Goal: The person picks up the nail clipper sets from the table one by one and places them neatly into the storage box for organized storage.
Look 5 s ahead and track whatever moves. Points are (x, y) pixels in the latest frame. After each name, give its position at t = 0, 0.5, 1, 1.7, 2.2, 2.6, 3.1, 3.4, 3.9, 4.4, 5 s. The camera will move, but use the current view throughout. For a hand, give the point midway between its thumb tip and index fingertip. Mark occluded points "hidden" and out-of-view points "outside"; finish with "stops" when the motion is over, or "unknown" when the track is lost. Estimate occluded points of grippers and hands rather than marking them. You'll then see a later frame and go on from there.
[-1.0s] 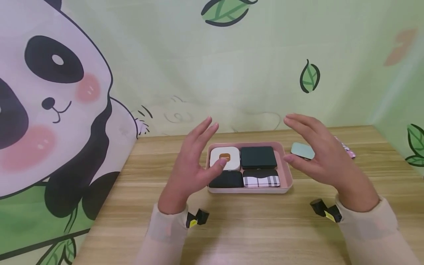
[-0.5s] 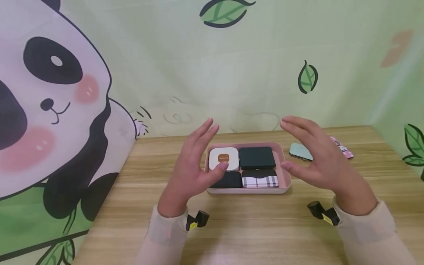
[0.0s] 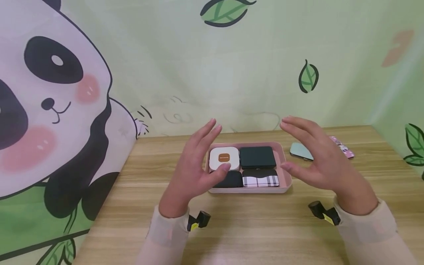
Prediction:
right hand: (274, 144) (279, 139) (280, 133) (280, 130) (286, 129) (292, 129) (299, 129) (303, 130) (311, 132) (317, 134) (321, 136)

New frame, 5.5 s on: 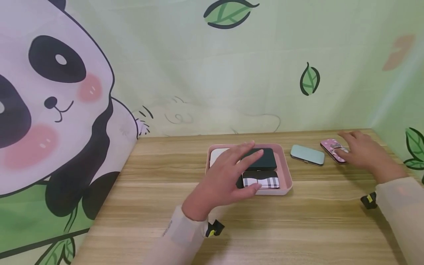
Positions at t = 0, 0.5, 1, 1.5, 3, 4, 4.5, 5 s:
pink polka-dot cartoon nail clipper case: (335, 150) (335, 150) (335, 150) (333, 149) (334, 150) (335, 140) (324, 133) (313, 131)
right hand: (325, 141) (327, 144) (324, 147) (323, 150) (323, 151) (323, 140) (314, 135) (305, 134)

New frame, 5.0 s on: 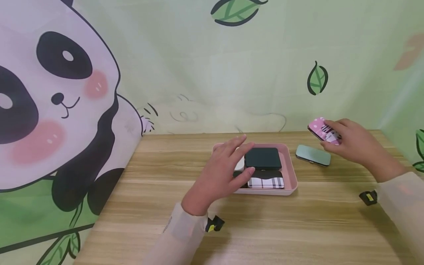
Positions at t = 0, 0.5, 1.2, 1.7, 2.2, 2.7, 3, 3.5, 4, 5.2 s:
pink polka-dot cartoon nail clipper case: (325, 132) (316, 131) (308, 133) (306, 135) (305, 137) (302, 138) (302, 138) (301, 139) (301, 140) (291, 141)
left hand: (248, 155) (246, 154) (243, 152) (240, 150) (232, 147) (227, 146) (225, 146) (218, 147) (214, 151) (213, 152)
right hand: (311, 134) (304, 133) (296, 136) (293, 138) (292, 139) (289, 141) (289, 141) (289, 142) (289, 143) (281, 144)

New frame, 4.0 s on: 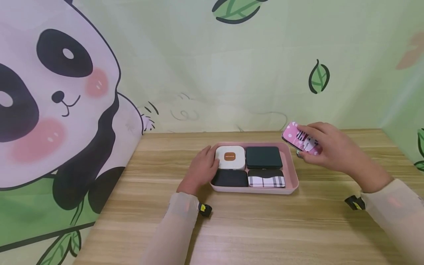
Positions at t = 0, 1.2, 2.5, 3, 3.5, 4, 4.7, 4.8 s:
pink polka-dot cartoon nail clipper case: (302, 139) (291, 140) (265, 147) (261, 149) stops
right hand: (290, 142) (282, 143) (258, 148) (255, 150) stops

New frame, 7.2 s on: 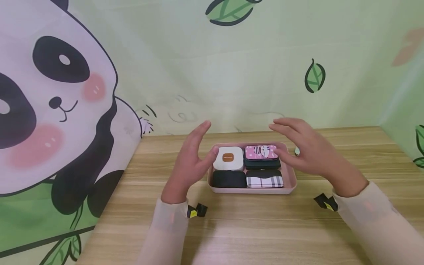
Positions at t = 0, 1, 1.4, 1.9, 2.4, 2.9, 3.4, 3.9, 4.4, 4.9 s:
left hand: (212, 135) (221, 143) (222, 143) (223, 144) (224, 146) (225, 145) (225, 145) (227, 146) (232, 148) (238, 151)
right hand: (264, 139) (276, 136) (278, 138) (280, 139) (279, 142) (278, 142) (278, 141) (278, 138) (284, 135) (292, 133)

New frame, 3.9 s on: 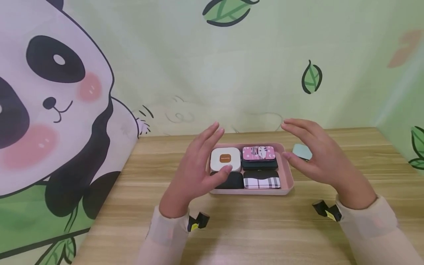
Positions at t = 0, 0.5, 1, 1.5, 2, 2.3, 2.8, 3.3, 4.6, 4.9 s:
left hand: (224, 147) (229, 149) (235, 152) (240, 156) (245, 159) (250, 164) (255, 168) stops
right hand: (275, 140) (281, 136) (289, 134) (293, 133) (294, 135) (294, 137) (295, 138) (294, 142) (290, 150) (290, 152)

